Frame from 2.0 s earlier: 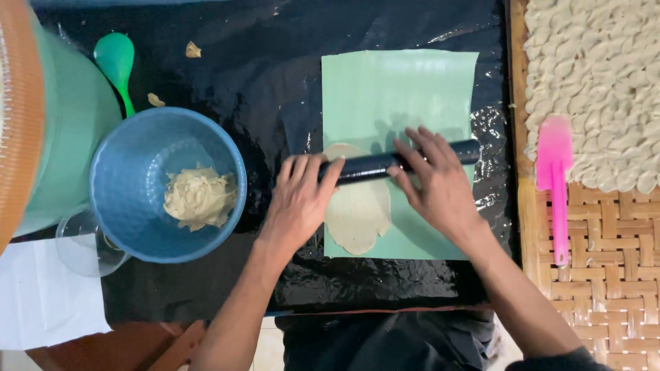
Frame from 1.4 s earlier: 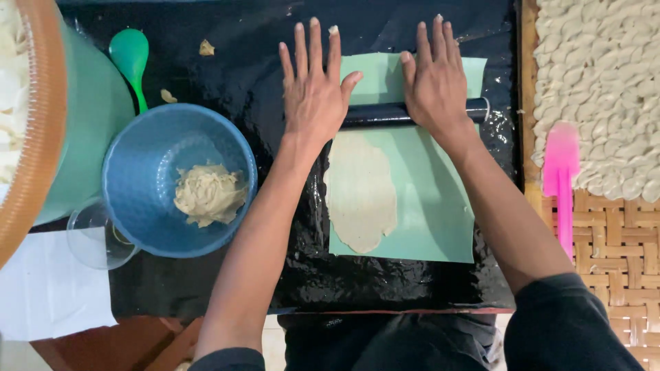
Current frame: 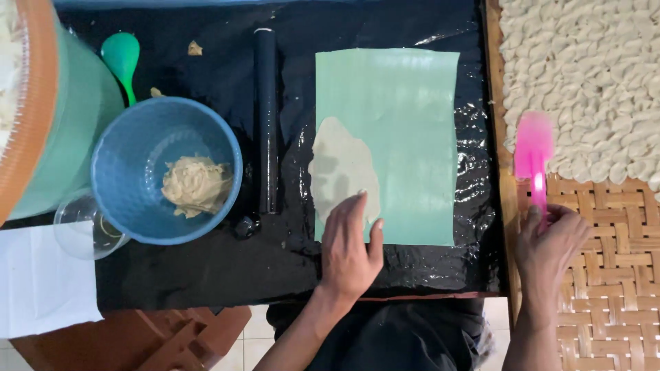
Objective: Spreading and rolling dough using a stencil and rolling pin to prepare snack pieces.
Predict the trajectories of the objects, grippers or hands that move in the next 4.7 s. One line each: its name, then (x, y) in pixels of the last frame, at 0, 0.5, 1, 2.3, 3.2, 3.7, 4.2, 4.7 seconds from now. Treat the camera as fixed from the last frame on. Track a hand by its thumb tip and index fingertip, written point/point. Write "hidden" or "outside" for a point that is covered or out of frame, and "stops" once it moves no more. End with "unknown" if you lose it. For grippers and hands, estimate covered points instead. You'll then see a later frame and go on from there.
pink spatula: (536, 175) (513, 185) (303, 196) (312, 183) (306, 180) (292, 201) (306, 193) (339, 231)
left hand: (380, 220)/(362, 193) (427, 234)/(424, 207) (312, 212)/(302, 209) (315, 191)/(308, 204) (307, 182)/(302, 196) (292, 201)/(290, 216) (304, 190)/(312, 213) (335, 243)/(333, 227)
right hand: (534, 213)/(547, 219) (501, 224)/(501, 222) (400, 225)/(405, 215) (395, 223)/(404, 206) (394, 222)/(403, 205) (394, 222)/(402, 205) (396, 224)/(403, 206) (405, 220)/(407, 210)

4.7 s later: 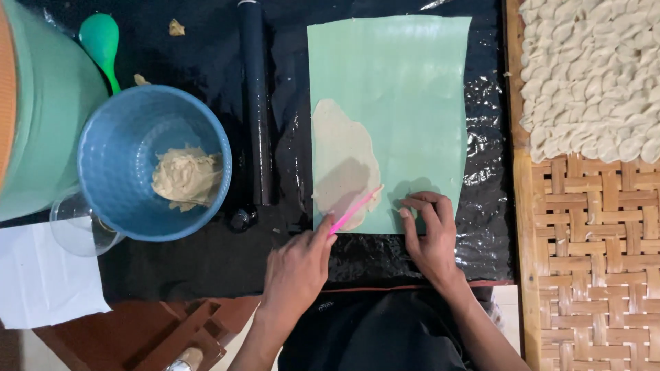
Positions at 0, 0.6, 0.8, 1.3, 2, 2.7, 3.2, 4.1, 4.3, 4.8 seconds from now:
pink spatula: (335, 227) (339, 232) (295, 211) (194, 201) (172, 203) (164, 204) (265, 235) (326, 235) (332, 233) (292, 200)
blue plastic dough bowl: (154, 163) (154, 163) (154, 163) (154, 163) (140, 145) (144, 154) (138, 176) stops
left hand: (332, 240)/(329, 222) (338, 253)/(339, 216) (313, 241)/(304, 201) (196, 214)/(186, 200) (195, 189)/(197, 199) (173, 184)/(177, 188) (262, 243)/(262, 231) (326, 247)/(348, 219) (331, 247)/(355, 217) (295, 228)/(299, 179)
right hand: (405, 211)/(407, 201) (410, 209)/(410, 202) (394, 226)/(400, 209) (349, 214)/(349, 193) (230, 175)/(236, 136) (229, 178)/(236, 137) (361, 219)/(356, 191) (426, 240)/(459, 213) stops

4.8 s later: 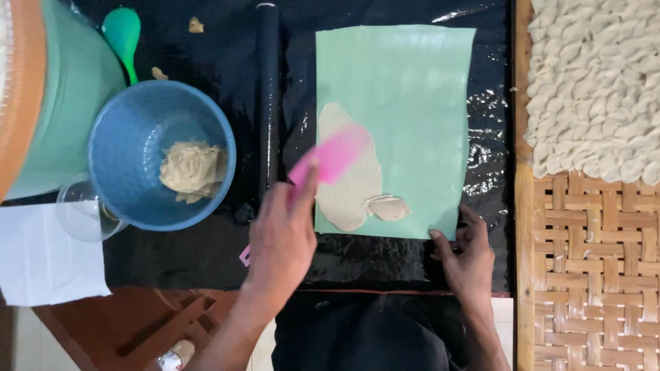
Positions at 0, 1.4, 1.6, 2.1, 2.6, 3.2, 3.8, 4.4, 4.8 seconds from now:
black rolling pin: (267, 105) (346, 138) (332, 117) (397, 213) (396, 193) (393, 219) (388, 196) (385, 164) (395, 157)
pink spatula: (305, 185) (290, 150) (233, 118) stops
light green plastic sheet: (392, 132) (392, 132) (392, 132) (392, 132) (392, 132) (392, 132) (392, 132) (392, 132) (375, 130)
left hand: (306, 213)/(313, 165) (329, 198)/(306, 172) (317, 179)/(293, 153) (350, 230)/(358, 200) (373, 185)/(351, 143) (355, 240)/(365, 210) (374, 200)/(349, 162) (380, 187)/(367, 153) (372, 190)/(362, 149)
right hand: (432, 234)/(461, 209) (446, 231)/(464, 209) (448, 230)/(465, 209) (434, 204)/(447, 173) (426, 157)/(440, 125) (428, 231)/(448, 196) (414, 186)/(430, 150) (476, 123)/(484, 104) (452, 205)/(465, 194)

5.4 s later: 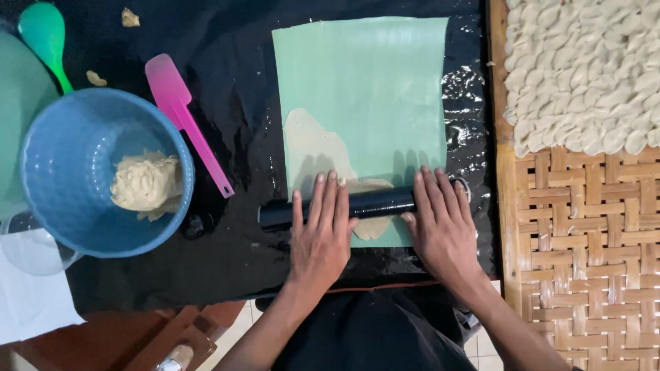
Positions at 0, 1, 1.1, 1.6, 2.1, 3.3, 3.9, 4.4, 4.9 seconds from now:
black rolling pin: (365, 204) (363, 160) (362, 159) (362, 187) (351, 127) (345, 208) (343, 190) (345, 209) (347, 173)
left hand: (352, 220)/(343, 186) (349, 184)/(351, 142) (346, 182)/(347, 141) (356, 200)/(339, 157) (329, 70)/(297, 30) (334, 228)/(332, 195) (338, 196)/(315, 152) (320, 229)/(330, 196) (340, 154)/(317, 112)
right hand: (404, 213)/(420, 174) (449, 61)/(461, 29) (433, 91)/(436, 65) (396, 190)/(408, 148) (396, 37)/(420, 0) (384, 211)/(387, 175) (378, 180)/(397, 135) (393, 223)/(400, 191) (383, 152)/(396, 109)

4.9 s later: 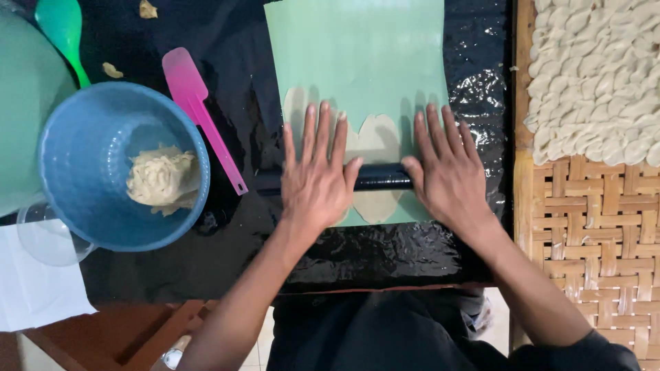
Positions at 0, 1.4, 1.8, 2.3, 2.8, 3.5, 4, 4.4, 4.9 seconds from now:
black rolling pin: (365, 177) (365, 112) (358, 104) (358, 96) (358, 108) stops
pink spatula: (202, 115) (202, 115) (213, 129) (227, 166) (148, 236) (148, 220) (150, 200) (156, 201) (345, 214)
blue plastic dough bowl: (124, 167) (124, 167) (124, 167) (124, 167) (124, 167) (129, 145) (144, 142) stops
left hand: (360, 159)/(339, 114) (306, 99)/(274, 60) (253, 145)/(229, 116) (258, 186)/(236, 160) (160, 252)/(159, 235) (176, 203)/(162, 211) (161, 190)/(167, 189) (165, 187)/(162, 209) (342, 223)/(352, 198)
right hand: (405, 158)/(421, 114) (407, 16)/outside (374, 44)/(379, 23) (325, 97)/(325, 79) (227, 113)/(234, 80) (212, 187)/(219, 173) (219, 188)/(222, 167) (223, 193)/(229, 178) (446, 204)/(464, 190)

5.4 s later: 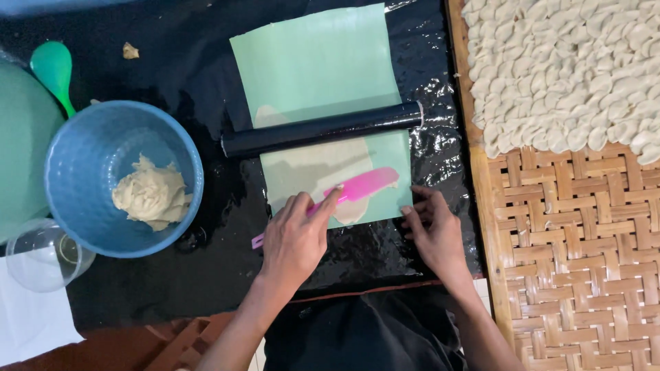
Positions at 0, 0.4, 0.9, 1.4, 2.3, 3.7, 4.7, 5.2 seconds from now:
black rolling pin: (323, 129) (323, 129) (323, 129) (330, 136) (355, 206) (348, 191) (345, 161) (345, 165)
pink spatula: (330, 203) (327, 214) (193, 213) (131, 226) stops
left hand: (324, 218)/(340, 188) (314, 230)/(342, 199) (203, 239)/(193, 204) (262, 187)/(245, 155) (354, 218)/(357, 182) (356, 207)/(353, 174) (362, 132)/(342, 92) (345, 184)/(350, 150)
right hand: (404, 209)/(412, 191) (408, 205)/(413, 187) (413, 213)/(415, 194) (414, 139)/(388, 98) (409, 208)/(417, 157) (408, 180)/(411, 155) (402, 113)/(422, 82) (430, 179)/(446, 150)

